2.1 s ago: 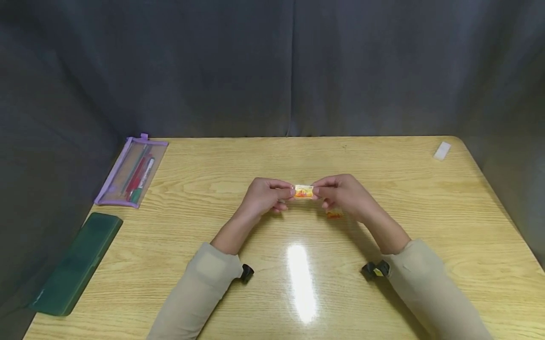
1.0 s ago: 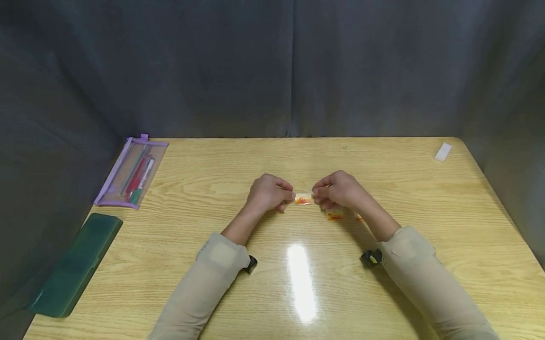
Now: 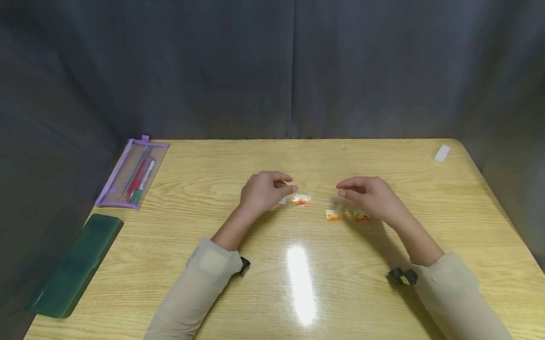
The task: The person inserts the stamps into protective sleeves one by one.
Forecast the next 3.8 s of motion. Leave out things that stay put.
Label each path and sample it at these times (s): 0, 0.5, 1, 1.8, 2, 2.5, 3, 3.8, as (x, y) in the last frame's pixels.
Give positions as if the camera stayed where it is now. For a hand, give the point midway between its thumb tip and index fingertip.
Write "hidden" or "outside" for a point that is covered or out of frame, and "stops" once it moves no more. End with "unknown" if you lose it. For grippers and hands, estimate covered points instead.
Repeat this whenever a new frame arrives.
yellow-orange stamp: (334, 215) (334, 215) (334, 215) (334, 215) (334, 215) (335, 216) (341, 200) (338, 189)
clear plastic sleeve: (334, 200) (334, 200) (334, 200) (334, 200) (334, 200) (334, 200) (328, 186) (307, 186)
left hand: (295, 183) (308, 188) (317, 189) (328, 193) (328, 194) (326, 199) (321, 188) (302, 178)
right hand: (335, 188) (341, 199) (343, 203) (337, 210) (337, 212) (339, 213) (344, 200) (341, 185)

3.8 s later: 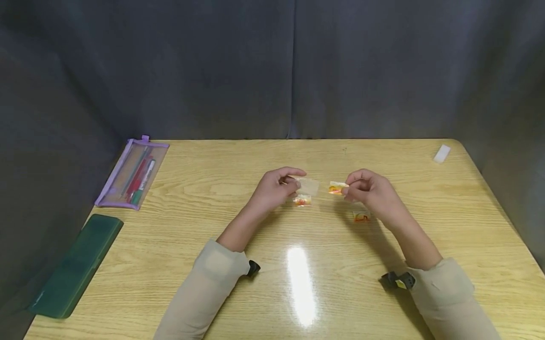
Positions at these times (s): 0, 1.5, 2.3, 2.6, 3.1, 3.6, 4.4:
yellow-orange stamp: (338, 189) (327, 187) (326, 183) (325, 184) (322, 188) (321, 194) (324, 188)
right hand: (341, 186) (329, 183) (329, 181) (328, 182) (323, 187) (324, 193) (326, 188)

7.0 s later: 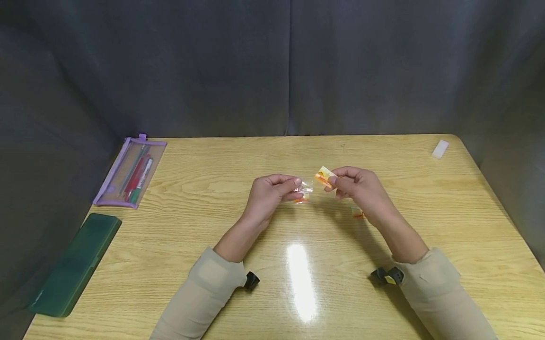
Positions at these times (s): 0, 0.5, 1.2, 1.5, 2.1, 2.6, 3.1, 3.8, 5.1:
yellow-orange stamp: (326, 178) (324, 180) (320, 187) (318, 191) (315, 187) (314, 185) (314, 187) (317, 186) (321, 191)
clear plastic sleeve: (303, 187) (303, 186) (304, 185) (307, 189) (310, 187) (311, 185) (311, 187) (315, 186) (319, 191)
left hand: (300, 180) (300, 180) (301, 181) (304, 184) (304, 182) (306, 181) (308, 182) (305, 187) (309, 187)
right hand: (326, 179) (324, 180) (321, 187) (320, 191) (320, 187) (320, 187) (318, 186) (322, 185) (327, 186)

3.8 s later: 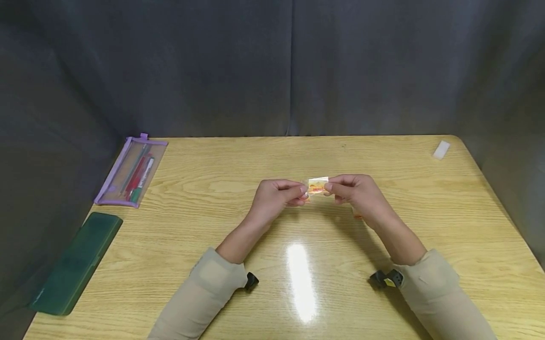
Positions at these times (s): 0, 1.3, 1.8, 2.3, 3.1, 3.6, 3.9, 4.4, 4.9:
yellow-orange stamp: (318, 186) (322, 191) (326, 187) (329, 189) (331, 195) stops
clear plastic sleeve: (316, 186) (320, 191) (325, 187) (327, 190) (329, 195) stops
left hand: (305, 187) (309, 187) (314, 184) (317, 186) (316, 188) (325, 182) (336, 182) (346, 187) (355, 191)
right hand: (323, 185) (327, 187) (335, 183) (336, 185) (336, 187) (350, 185) (360, 193) (362, 207) (361, 209)

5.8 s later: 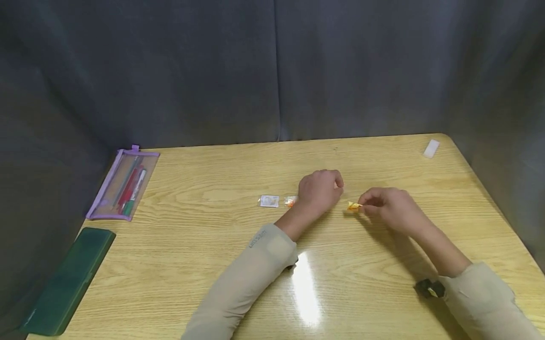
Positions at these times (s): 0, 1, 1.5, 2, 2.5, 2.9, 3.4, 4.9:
yellow-orange stamp: (354, 207) (326, 185) (317, 186) (312, 185) (311, 190) (313, 189) (313, 196) (313, 201)
clear plastic sleeve: (346, 191) (296, 188) (291, 191) (293, 190) (295, 194) (299, 191) (302, 195) (304, 201)
left hand: (338, 188) (294, 184) (289, 186) (290, 184) (292, 184) (294, 188) (296, 192) (302, 199)
right hand: (356, 206) (325, 186) (317, 184) (313, 186) (313, 191) (315, 190) (316, 195) (314, 199)

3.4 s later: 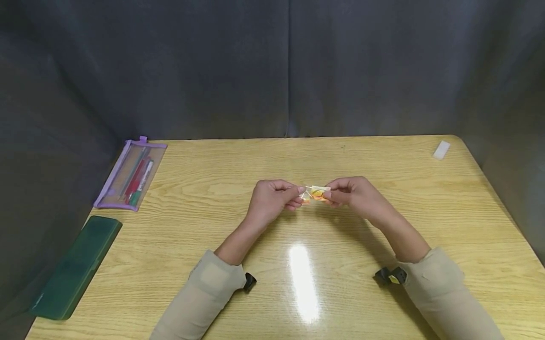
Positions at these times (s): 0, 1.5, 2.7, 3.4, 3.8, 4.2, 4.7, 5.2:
yellow-orange stamp: (320, 194) (320, 199) (313, 198) (313, 197) (315, 198) (315, 198) (320, 197) (340, 181)
clear plastic sleeve: (309, 193) (311, 199) (310, 198) (310, 197) (312, 198) (313, 198) (319, 198) (338, 181)
left hand: (303, 189) (309, 197) (309, 194) (310, 193) (313, 194) (313, 195) (313, 194) (328, 179)
right hand: (322, 193) (320, 196) (317, 195) (319, 194) (320, 195) (318, 191) (326, 192) (346, 179)

